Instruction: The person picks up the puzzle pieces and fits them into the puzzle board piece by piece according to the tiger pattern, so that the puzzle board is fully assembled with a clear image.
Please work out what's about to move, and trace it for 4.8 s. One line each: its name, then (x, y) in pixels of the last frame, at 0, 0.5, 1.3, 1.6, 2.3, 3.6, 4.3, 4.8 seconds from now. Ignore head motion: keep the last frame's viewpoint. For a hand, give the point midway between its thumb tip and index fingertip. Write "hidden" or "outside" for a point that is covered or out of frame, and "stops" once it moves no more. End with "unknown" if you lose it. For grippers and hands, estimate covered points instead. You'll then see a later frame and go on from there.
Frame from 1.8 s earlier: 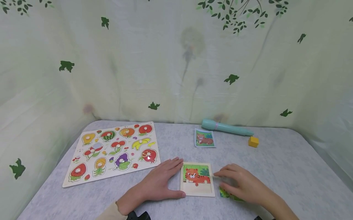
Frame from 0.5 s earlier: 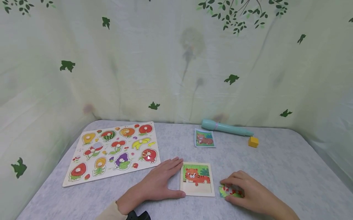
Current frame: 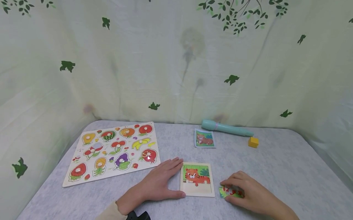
green leafy puzzle piece: (224, 191) (224, 192) (221, 187) (218, 187) (209, 184) (192, 185) (188, 188) (187, 187)
right hand: (216, 191) (217, 192) (214, 187) (212, 186) (203, 185) (187, 184) (182, 188) (181, 188)

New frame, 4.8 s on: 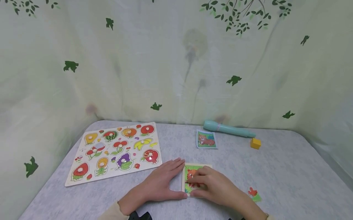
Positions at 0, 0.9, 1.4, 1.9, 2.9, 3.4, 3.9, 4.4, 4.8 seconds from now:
right hand: (183, 189) (184, 188) (184, 188) (184, 187) (185, 186) (184, 187) (185, 186) (195, 186) (205, 187)

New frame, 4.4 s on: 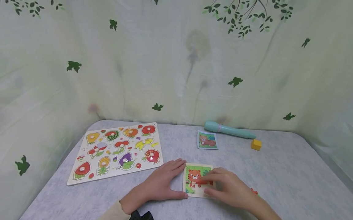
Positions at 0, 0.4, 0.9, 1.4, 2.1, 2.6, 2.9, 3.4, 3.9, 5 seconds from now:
tiger front paws puzzle piece: (241, 195) (241, 195) (241, 195) (241, 195) (241, 195) (240, 198) (240, 198) (238, 196) (232, 192) (218, 186)
right hand: (195, 186) (205, 187) (215, 190) (224, 190) (232, 195) (233, 197) (233, 198) (231, 196) (226, 192) (211, 186)

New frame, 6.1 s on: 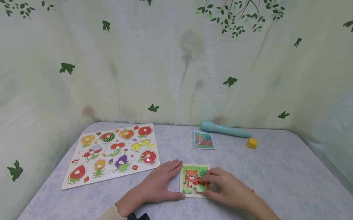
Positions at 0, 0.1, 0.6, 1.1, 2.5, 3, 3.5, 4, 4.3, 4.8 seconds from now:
right hand: (194, 187) (194, 188) (191, 191) (191, 191) (198, 186) (215, 188) (230, 187) (239, 190) (242, 192) (242, 194)

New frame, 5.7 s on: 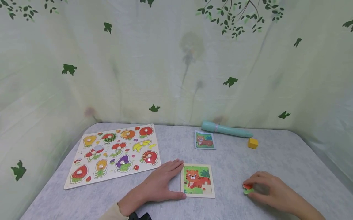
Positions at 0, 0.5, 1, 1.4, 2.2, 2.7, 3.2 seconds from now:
tiger hind leg puzzle piece: (248, 189) (241, 185) (231, 183) (223, 184) (209, 187) (207, 188) hidden
right hand: (241, 190) (233, 186) (223, 185) (215, 185) (202, 188) (200, 190) unknown

